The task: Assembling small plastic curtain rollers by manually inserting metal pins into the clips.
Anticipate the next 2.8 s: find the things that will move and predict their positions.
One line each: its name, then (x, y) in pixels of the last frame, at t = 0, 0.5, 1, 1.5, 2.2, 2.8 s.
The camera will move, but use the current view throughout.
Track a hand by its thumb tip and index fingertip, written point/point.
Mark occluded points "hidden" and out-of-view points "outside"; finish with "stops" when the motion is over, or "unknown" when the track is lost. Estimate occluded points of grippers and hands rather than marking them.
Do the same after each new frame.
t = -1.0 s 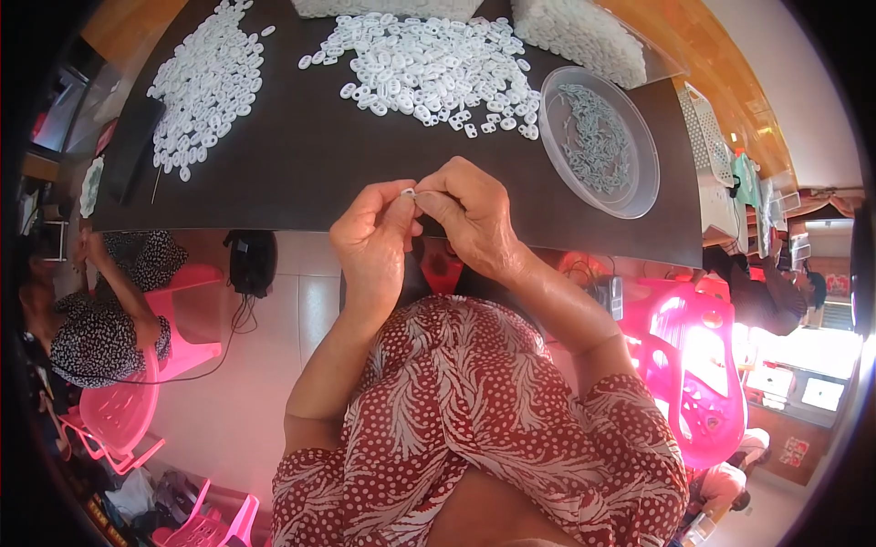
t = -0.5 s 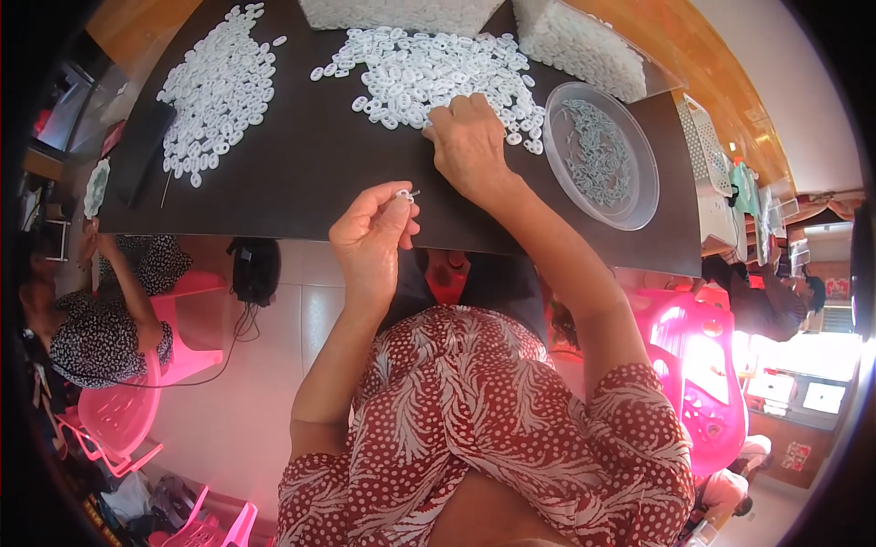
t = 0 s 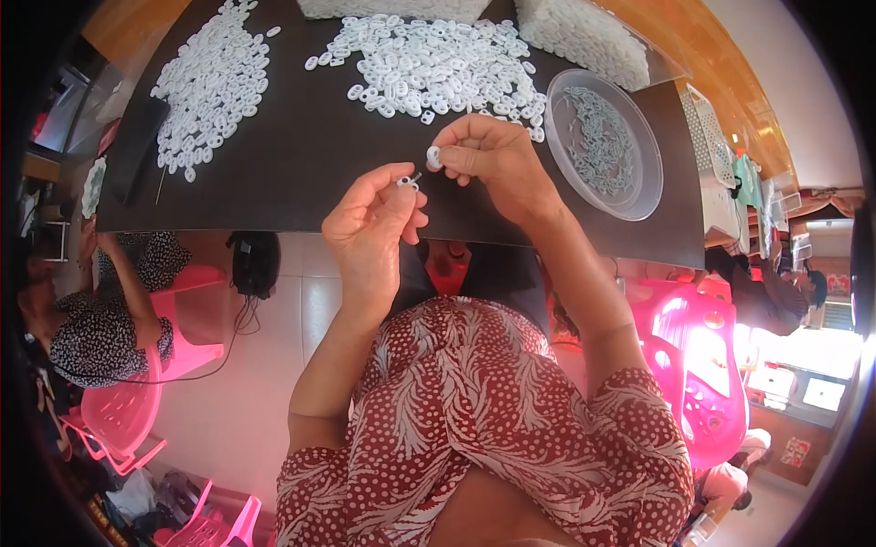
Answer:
small white plastic clip with metal pin: (408, 182) (418, 187) (416, 188) (415, 189) (422, 196) (423, 202)
white oval plastic roller piece: (434, 159) (429, 169) (423, 171) (417, 180) (419, 182) (422, 187)
right hand: (441, 153)/(440, 150) (440, 162)/(433, 158) (433, 168)/(429, 159) (431, 178)/(428, 174) (426, 208)/(425, 178) (428, 211)/(427, 181)

